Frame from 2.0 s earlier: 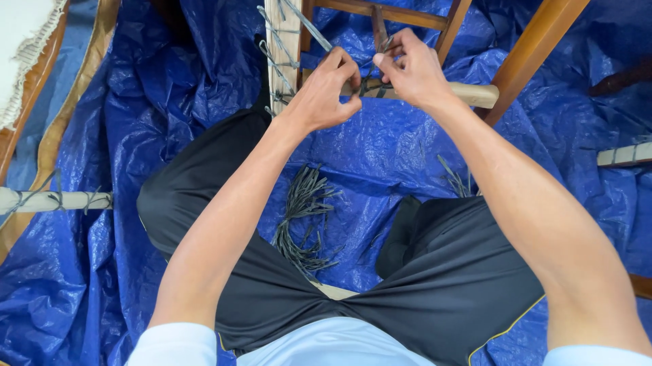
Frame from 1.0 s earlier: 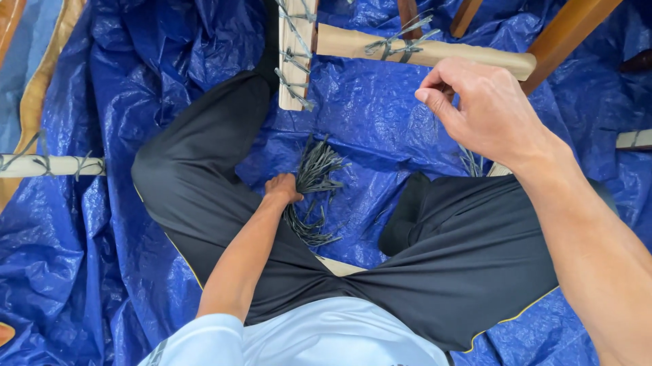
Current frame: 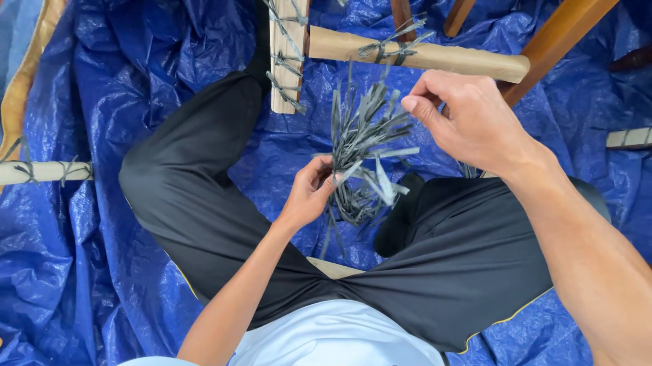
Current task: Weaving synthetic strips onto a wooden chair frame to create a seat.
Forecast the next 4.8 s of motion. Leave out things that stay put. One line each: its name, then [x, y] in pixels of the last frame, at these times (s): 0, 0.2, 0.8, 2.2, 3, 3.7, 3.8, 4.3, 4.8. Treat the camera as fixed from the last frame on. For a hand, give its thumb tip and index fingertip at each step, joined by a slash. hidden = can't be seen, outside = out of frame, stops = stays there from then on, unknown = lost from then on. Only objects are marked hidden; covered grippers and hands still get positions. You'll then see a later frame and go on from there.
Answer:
bundle of grey synthetic strips: [357, 158] [354, 158] [357, 157] [351, 165] [346, 189] stops
grey synthetic strip: hidden hidden [398, 113] [423, 78] [418, 71] [403, 85] [404, 88] [398, 56] [413, 61]
left hand: [342, 176]/[341, 167] [341, 174]/[343, 165] [341, 175]/[340, 169] [337, 179]/[337, 172] [385, 102]/[376, 69] [397, 69]/[391, 72] [388, 55]/[401, 58] [398, 59]/[394, 48] [413, 77]/[405, 69]
right hand: [405, 105]/[414, 104] [409, 94]/[415, 101] [411, 92]/[415, 99] [465, 37]/[461, 61] [438, 49]/[442, 60] [397, 88]/[399, 89] [400, 85]/[398, 90] [413, 70]/[421, 57] [415, 62]/[424, 54]

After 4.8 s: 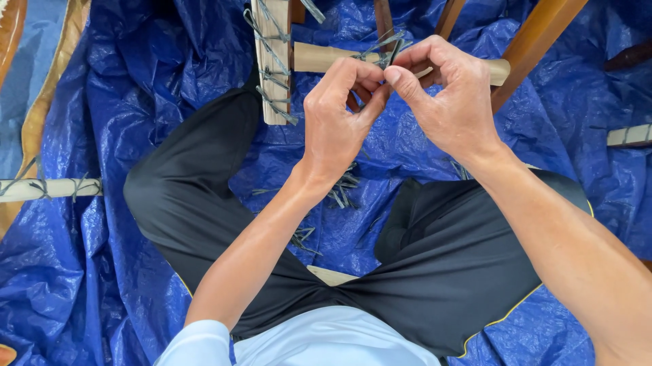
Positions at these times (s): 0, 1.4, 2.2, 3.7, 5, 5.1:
grey synthetic strip: [387, 71] [383, 89] [383, 93] [369, 85] [315, 126] [312, 129]
grey synthetic strip: hidden hidden hidden [404, 63] [462, 47] [470, 45]
left hand: [389, 85]/[380, 79] [376, 78]/[378, 74] [378, 80]/[376, 75] [346, 68]/[345, 65] [258, 145]/[258, 147] [257, 149]/[257, 150]
right hand: [389, 72]/[398, 65] [387, 81]/[390, 67] [386, 82]/[391, 76] [414, 57]/[422, 56] outside/[569, 2] outside/[565, 4]

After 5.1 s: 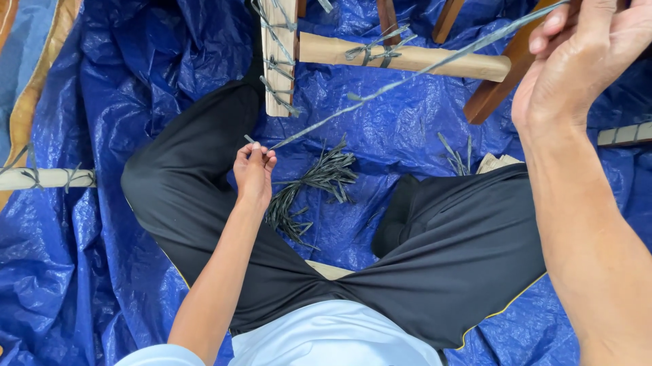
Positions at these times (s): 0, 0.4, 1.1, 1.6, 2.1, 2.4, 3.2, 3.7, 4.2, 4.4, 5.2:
grey synthetic strip: [314, 125] [276, 147] [324, 134] [365, 90] [347, 68] [349, 66] [342, 63] [342, 56] [351, 19] [350, 7] [345, 60]
grey synthetic strip: [479, 44] [487, 41] [345, 194] hidden hidden hidden hidden hidden hidden hidden hidden
left hand: [258, 143]/[257, 145] [255, 160]/[254, 160] [298, 117]/[296, 115] [328, 50]/[326, 32] [336, 65]/[349, 32] [338, 53]/[340, 22] [343, 31]/[339, 30] [345, 27]/[342, 23] [340, 26]/[337, 23] [342, 30]/[341, 26] [346, 29]/[339, 25]
right hand: outside/[575, 6] outside/[582, 12] [351, 141]/[350, 107] [369, 96]/[359, 109] [343, 66]/[335, 61] [342, 54]/[334, 55] [335, 64]/[326, 68] [344, 63]/[340, 73] outside outside [368, 73]/[354, 79]

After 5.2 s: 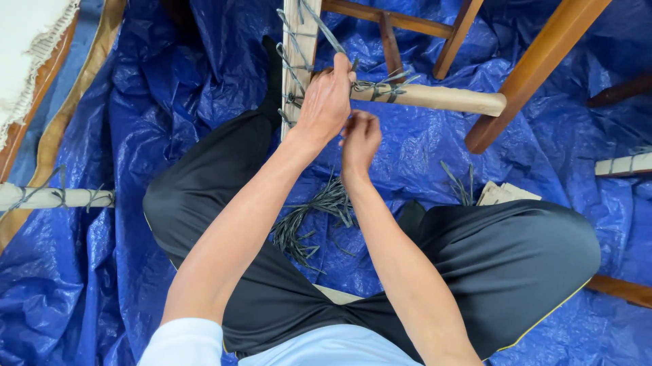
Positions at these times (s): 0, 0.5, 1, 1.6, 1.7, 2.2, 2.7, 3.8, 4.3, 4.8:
left hand: [352, 74]/[346, 70] [352, 77]/[345, 75] [342, 73]/[341, 68] [341, 93]/[340, 91] [340, 96]/[339, 96] [344, 89]/[341, 92] [333, 119]/[336, 114] [339, 117]/[343, 114] [346, 132]/[351, 133] [347, 139]/[351, 143]
right hand: [371, 111]/[358, 116] [346, 108]/[338, 109] [349, 121]/[347, 121] [348, 80]/[351, 86] [346, 80]/[347, 87] [353, 87]/[348, 90] [352, 87]/[356, 80] [356, 61]/[356, 64] [358, 59]/[359, 66] [358, 61]/[361, 70]

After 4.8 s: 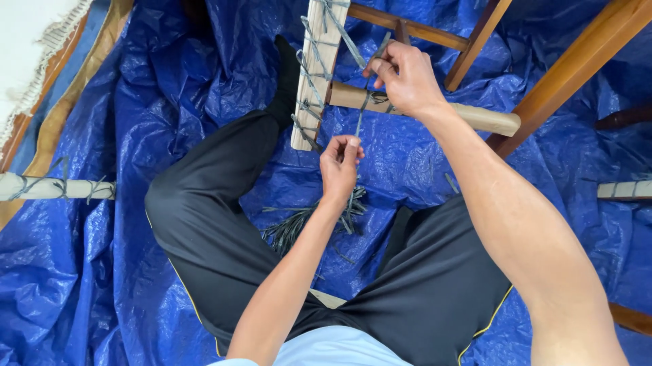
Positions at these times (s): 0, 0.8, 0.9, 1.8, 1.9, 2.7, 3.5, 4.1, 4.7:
grey synthetic strip: [365, 100] [361, 89] [362, 88] stops
left hand: [355, 138]/[359, 143] [364, 87]/[356, 86] [364, 79]/[357, 77] [355, 93]/[357, 76] [359, 97]/[356, 68] [352, 86]/[362, 77] [351, 104]/[350, 103] [351, 112]/[349, 111] [353, 114]/[351, 114]
right hand: [376, 60]/[377, 70] [359, 90]/[361, 84] [363, 90]/[360, 87] [366, 77]/[369, 86] [368, 80]/[370, 86] [369, 88]/[375, 80] [377, 66]/[386, 63] [368, 75]/[370, 69] [369, 69]/[378, 70]

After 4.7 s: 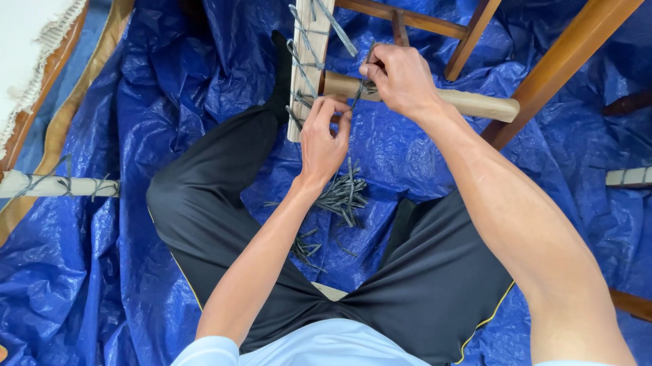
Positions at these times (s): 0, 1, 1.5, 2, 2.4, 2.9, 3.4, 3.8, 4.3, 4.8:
left hand: [347, 114]/[345, 113] [343, 103]/[344, 106] [353, 70]/[349, 67] [352, 85]/[349, 77] [352, 88]/[347, 88] [347, 87]/[351, 78] [358, 89]/[353, 87] [357, 84]/[349, 82] [354, 80]/[355, 76] [355, 81]/[356, 75]
right hand: [362, 69]/[371, 70] [362, 66]/[370, 73] [359, 75]/[363, 76] [358, 78]/[360, 80] [356, 78]/[361, 80] [357, 83]/[363, 84] [360, 87]/[363, 83] [364, 81]/[365, 70] [367, 78]/[370, 69] [367, 79]/[374, 69]

